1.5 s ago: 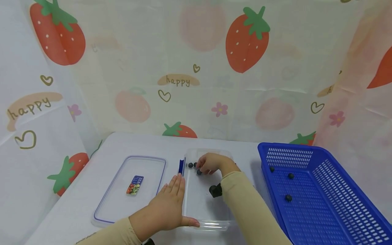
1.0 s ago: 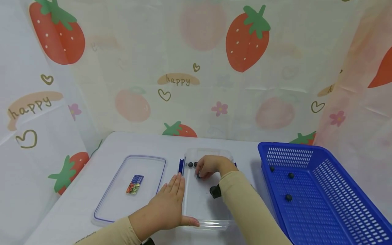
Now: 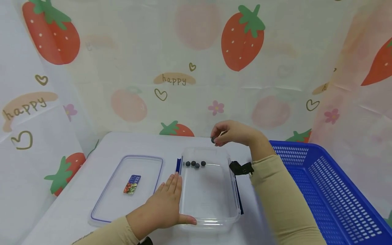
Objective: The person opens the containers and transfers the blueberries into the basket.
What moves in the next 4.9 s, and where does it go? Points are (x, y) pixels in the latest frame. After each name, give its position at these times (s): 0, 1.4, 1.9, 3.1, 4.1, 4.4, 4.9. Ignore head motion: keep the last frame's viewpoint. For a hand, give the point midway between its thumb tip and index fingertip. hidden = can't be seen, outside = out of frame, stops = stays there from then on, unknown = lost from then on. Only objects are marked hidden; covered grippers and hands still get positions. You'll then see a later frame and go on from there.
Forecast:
dark blueberry: (213, 140) (282, 166) (282, 175) (276, 181) stops
right hand: (210, 139) (274, 165) (274, 171) (263, 148) (197, 148) (188, 154) (188, 161)

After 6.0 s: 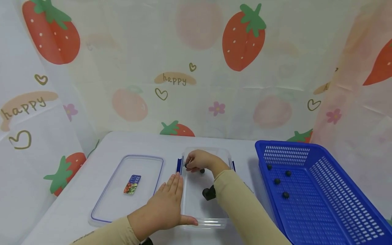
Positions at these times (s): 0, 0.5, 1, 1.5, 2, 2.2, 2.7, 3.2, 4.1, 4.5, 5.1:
dark blueberry: (186, 165) (190, 161) (215, 140) (258, 137) (277, 159) (281, 170) (280, 189) hidden hidden hidden hidden
right hand: (185, 163) (189, 158) (211, 140) (251, 137) (269, 155) (272, 167) (273, 184) (274, 185) (250, 155) (221, 149) (194, 154)

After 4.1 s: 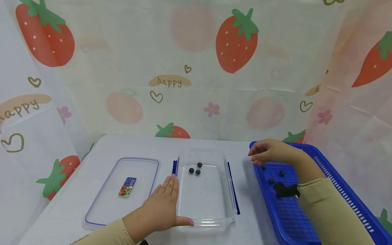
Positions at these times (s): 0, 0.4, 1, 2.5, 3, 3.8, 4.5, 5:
dark blueberry: (191, 170) (191, 170) (191, 170) (189, 174) (190, 175) (191, 176) (193, 156) (220, 143)
right hand: (244, 156) (216, 150) (190, 155) (187, 171) (189, 172) (189, 173) (191, 154) (217, 143)

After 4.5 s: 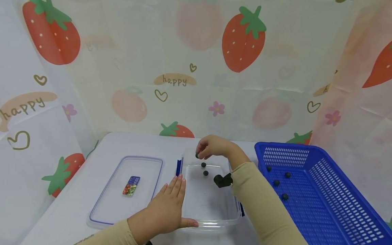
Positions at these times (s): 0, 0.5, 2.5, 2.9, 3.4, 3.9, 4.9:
dark blueberry: (197, 156) (226, 144) (304, 169) stops
right hand: (196, 154) (222, 143) (307, 161) (307, 156) (289, 140) (255, 131) (204, 152)

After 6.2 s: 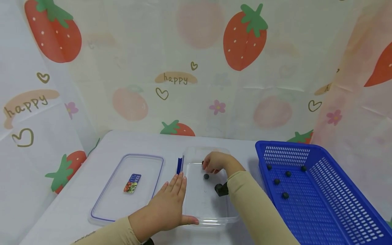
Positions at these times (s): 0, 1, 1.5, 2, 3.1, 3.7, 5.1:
dark blueberry: (206, 176) (203, 177) (205, 159) (234, 147) (299, 165) (312, 178) (323, 224)
right hand: (202, 168) (201, 173) (204, 158) (230, 145) (288, 160) (299, 173) (285, 150)

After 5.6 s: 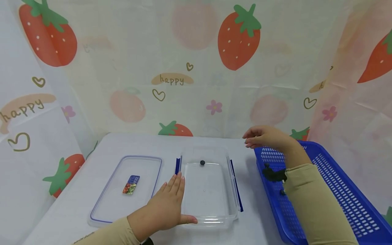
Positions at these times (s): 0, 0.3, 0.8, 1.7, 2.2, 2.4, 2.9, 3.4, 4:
dark blueberry: (202, 163) (202, 163) (202, 163) (201, 163) (198, 172) (198, 174) (197, 167) (218, 148) (269, 145)
right hand: (239, 140) (218, 142) (202, 149) (198, 158) (196, 168) (196, 170) (195, 164) (215, 148) (261, 145)

